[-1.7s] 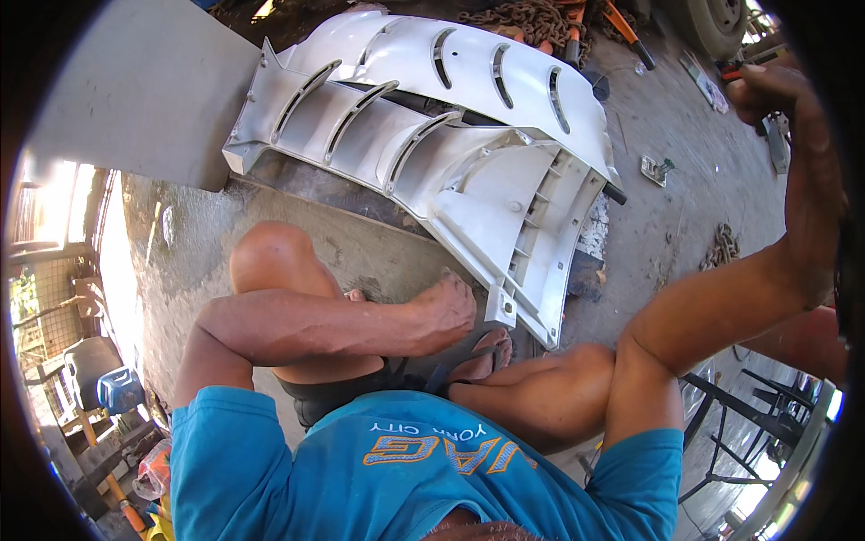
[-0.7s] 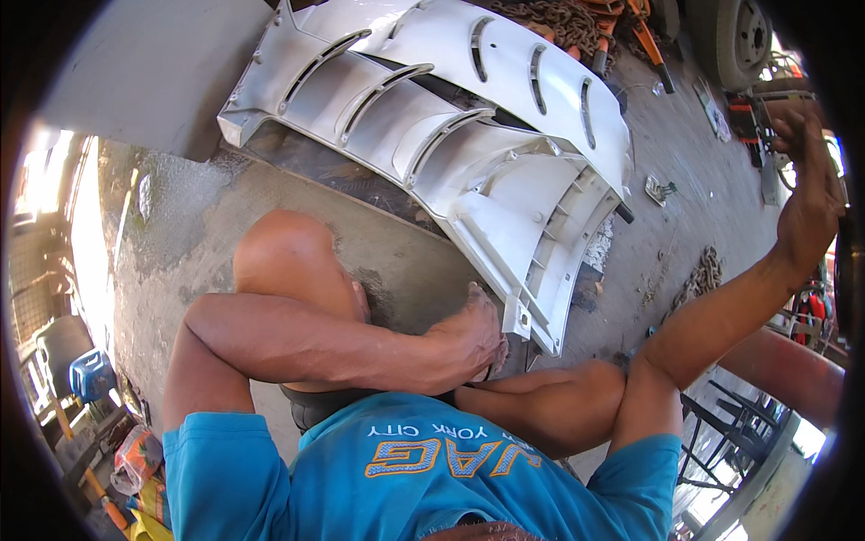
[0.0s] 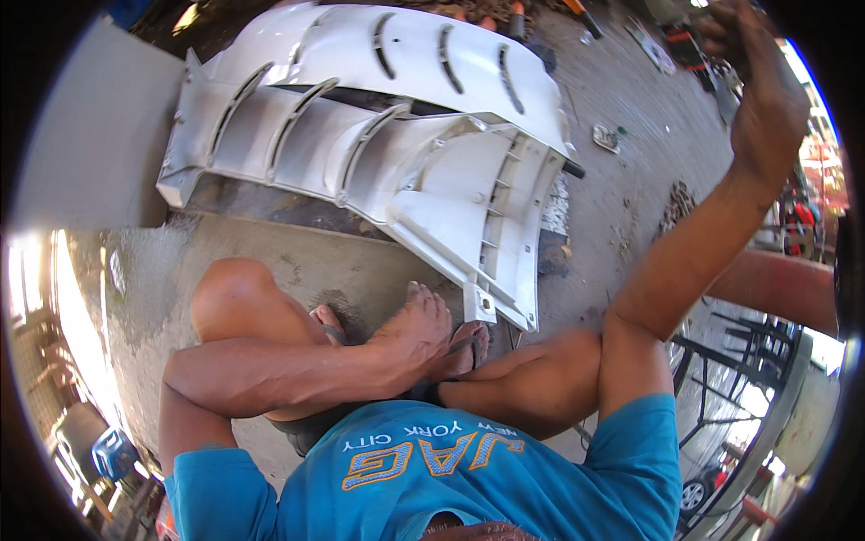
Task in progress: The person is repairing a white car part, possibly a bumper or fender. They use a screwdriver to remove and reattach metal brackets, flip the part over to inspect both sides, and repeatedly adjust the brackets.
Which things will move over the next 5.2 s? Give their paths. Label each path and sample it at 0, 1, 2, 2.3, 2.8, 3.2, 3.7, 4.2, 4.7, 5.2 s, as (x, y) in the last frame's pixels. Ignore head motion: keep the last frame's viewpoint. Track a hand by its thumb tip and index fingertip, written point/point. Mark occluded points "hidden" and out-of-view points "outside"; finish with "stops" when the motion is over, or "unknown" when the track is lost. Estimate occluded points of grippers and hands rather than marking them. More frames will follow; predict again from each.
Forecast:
white finned car panel with orange filler patches: (372, 169) (372, 169) (372, 169) (372, 169) (372, 169) (372, 169) (369, 160) (358, 158) (349, 153) (347, 116)
left hand: (425, 342)/(440, 304) (415, 334)/(432, 301) (414, 337)/(431, 303) (417, 331)/(433, 298) (339, 185)/(331, 89) (208, 185)/(221, 192) (239, 152)/(242, 153) (241, 142)/(244, 134) (235, 154)/(234, 140) (191, 149)/(200, 125)

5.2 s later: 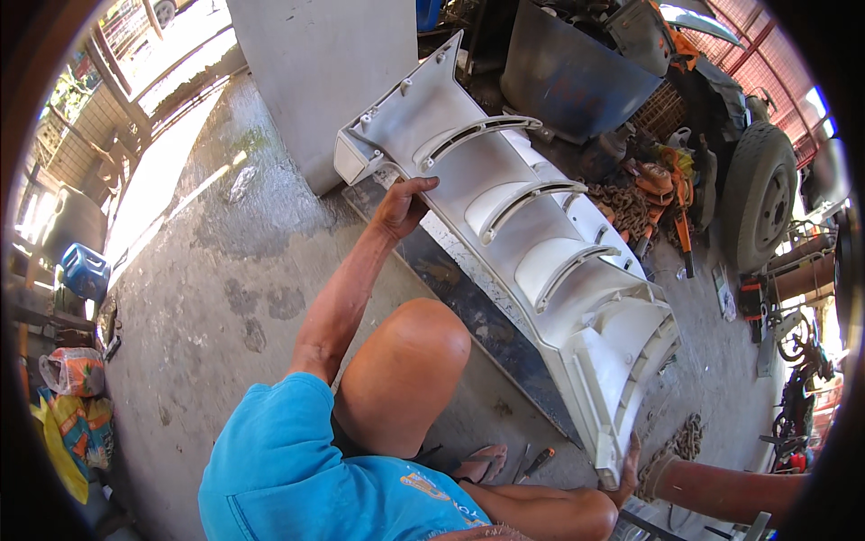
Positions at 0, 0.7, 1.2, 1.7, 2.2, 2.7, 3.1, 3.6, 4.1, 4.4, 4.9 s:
white finned car panel with orange filler patches: (530, 250) (610, 262) (659, 296) (728, 208) (652, 191) (703, 165) (702, 189) (671, 197) (641, 226) (639, 238) (685, 241)
left hand: (432, 180)/(444, 170) (447, 134)/(459, 132) (487, 153)/(498, 153) (476, 78)/(511, 74) (462, 83)/(544, 47) (623, 17)/(675, 35) (650, 71)/(689, 79) (607, 80)/(651, 80) (580, 70)/(622, 75) (572, 78)/(614, 85) (630, 82)/(662, 81)
right hand: (595, 441)/(590, 435) (662, 452)/(668, 436) unknown

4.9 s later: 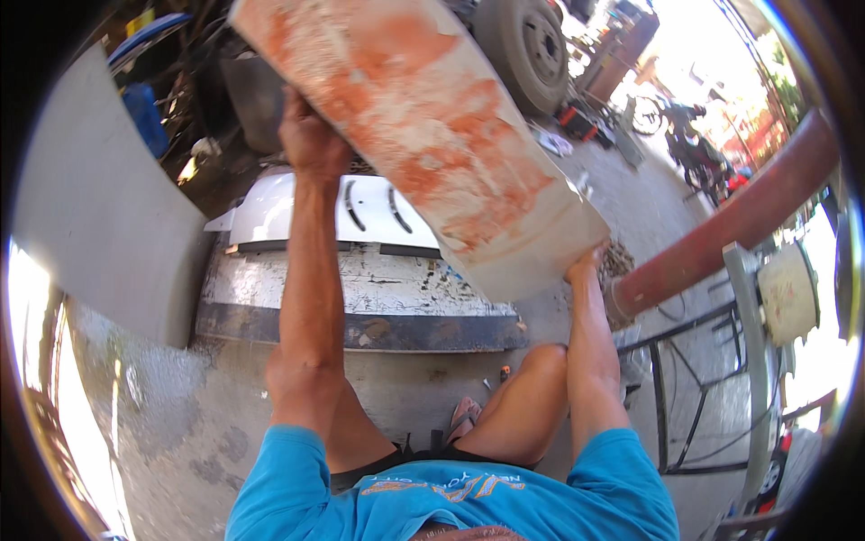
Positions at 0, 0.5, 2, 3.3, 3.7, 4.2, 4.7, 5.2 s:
white finned car panel with orange filler patches: (439, 142) (465, 114) (474, 151) (473, 163) (475, 161) (474, 161) (472, 164) (458, 168)
left hand: (289, 86)/(317, 59) (330, 61)/(372, 32) (354, 43)/(405, 17) (356, 42)/(405, 18) (358, 48)/(402, 26) (365, 45)/(410, 24) (386, 40)/(437, 21) (379, 37)/(443, 16)

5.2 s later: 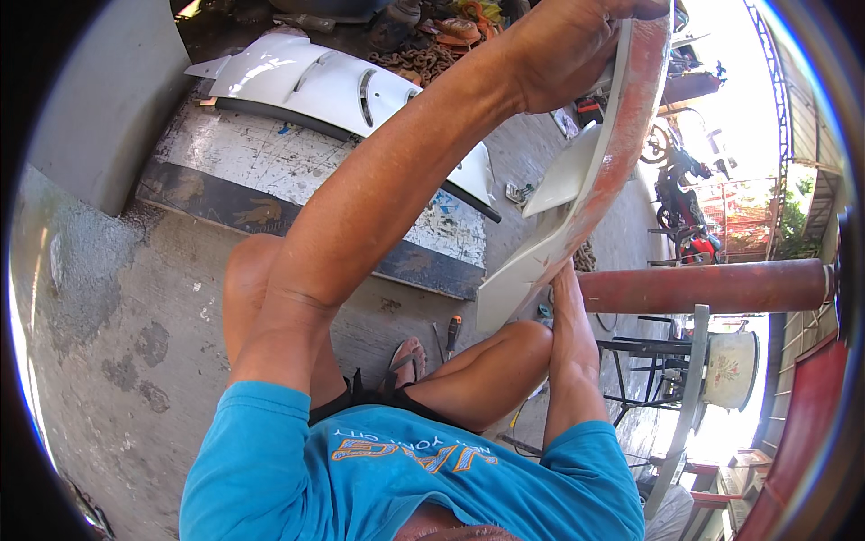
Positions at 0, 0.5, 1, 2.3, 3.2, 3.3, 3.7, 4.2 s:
white finned car panel with orange filler patches: (615, 142) (626, 147) (578, 124) (470, 99) (472, 112) (475, 116) (446, 108) (472, 117)
left hand: outside/(694, 26) outside/(694, 32) outside outside outside outside unknown

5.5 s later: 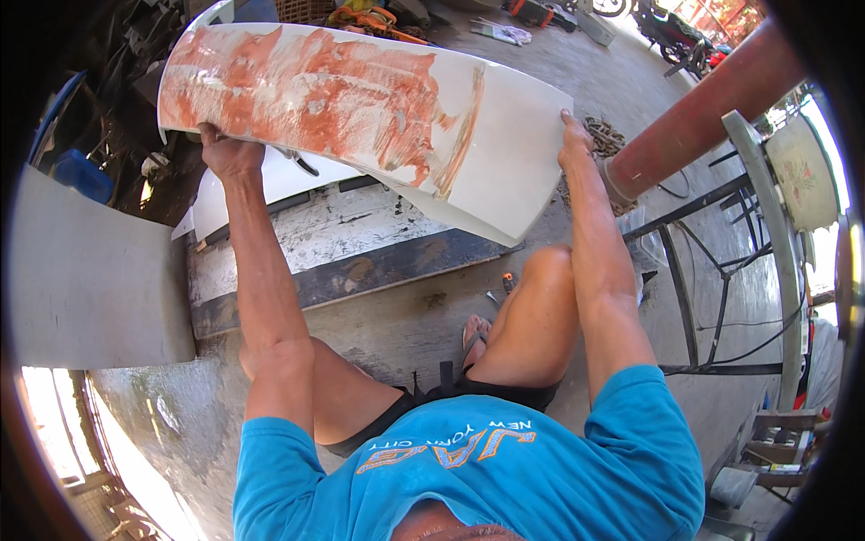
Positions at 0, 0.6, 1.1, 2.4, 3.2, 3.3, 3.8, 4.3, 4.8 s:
white finned car panel with orange filler patches: (365, 111) (385, 87) (380, 92) (369, 111) (379, 157) (364, 169) (351, 234) (359, 265) (354, 262)
left hand: (200, 121)/(220, 92) (178, 107)/(210, 64) (174, 106)/(199, 67) (186, 126)/(208, 96) (226, 145)/(244, 122) (215, 156)/(234, 133) (235, 217)/(251, 200) (254, 257)/(273, 247) (241, 296)/(260, 287)
right hand: (561, 108)/(563, 120) (548, 125)/(546, 136) (545, 125)/(541, 135) (583, 113)/(572, 117) (605, 142)/(575, 130) (568, 172)/(557, 153) (517, 234)/(513, 218) (505, 251)/(502, 234) (500, 252)/(500, 235)

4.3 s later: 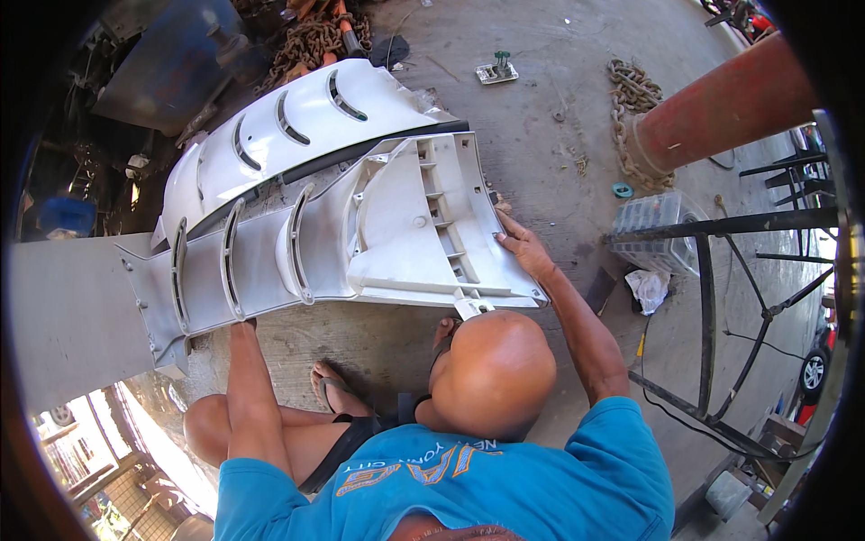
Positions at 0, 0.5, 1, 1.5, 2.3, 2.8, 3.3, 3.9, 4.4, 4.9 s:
white finned car panel with orange filler patches: (338, 246) (334, 241) (336, 238) (333, 239) (333, 238) (328, 229) (334, 227) (334, 227) (340, 206) (352, 198)
black and orange screwdriver: (492, 277) (492, 277) (492, 277) (492, 277) (492, 277) (492, 277) (533, 361) (560, 273) (682, 193) outside
left hand: (218, 265)/(238, 248) (220, 296)/(239, 281) (221, 280)/(235, 280) (230, 279)/(243, 276) (234, 287)/(246, 279) (229, 277)/(240, 277) (267, 302)/(266, 327) (187, 333)/(190, 350) (180, 300)/(189, 293) (187, 305)/(192, 286)
right hand: (495, 235)/(494, 211) (487, 237)/(491, 213) (490, 232)/(500, 210) (495, 236)/(497, 220) (504, 232)/(499, 225) (570, 281)/(566, 279) (512, 314)/(515, 301) (549, 284)/(561, 267) (666, 190)/(680, 187) outside

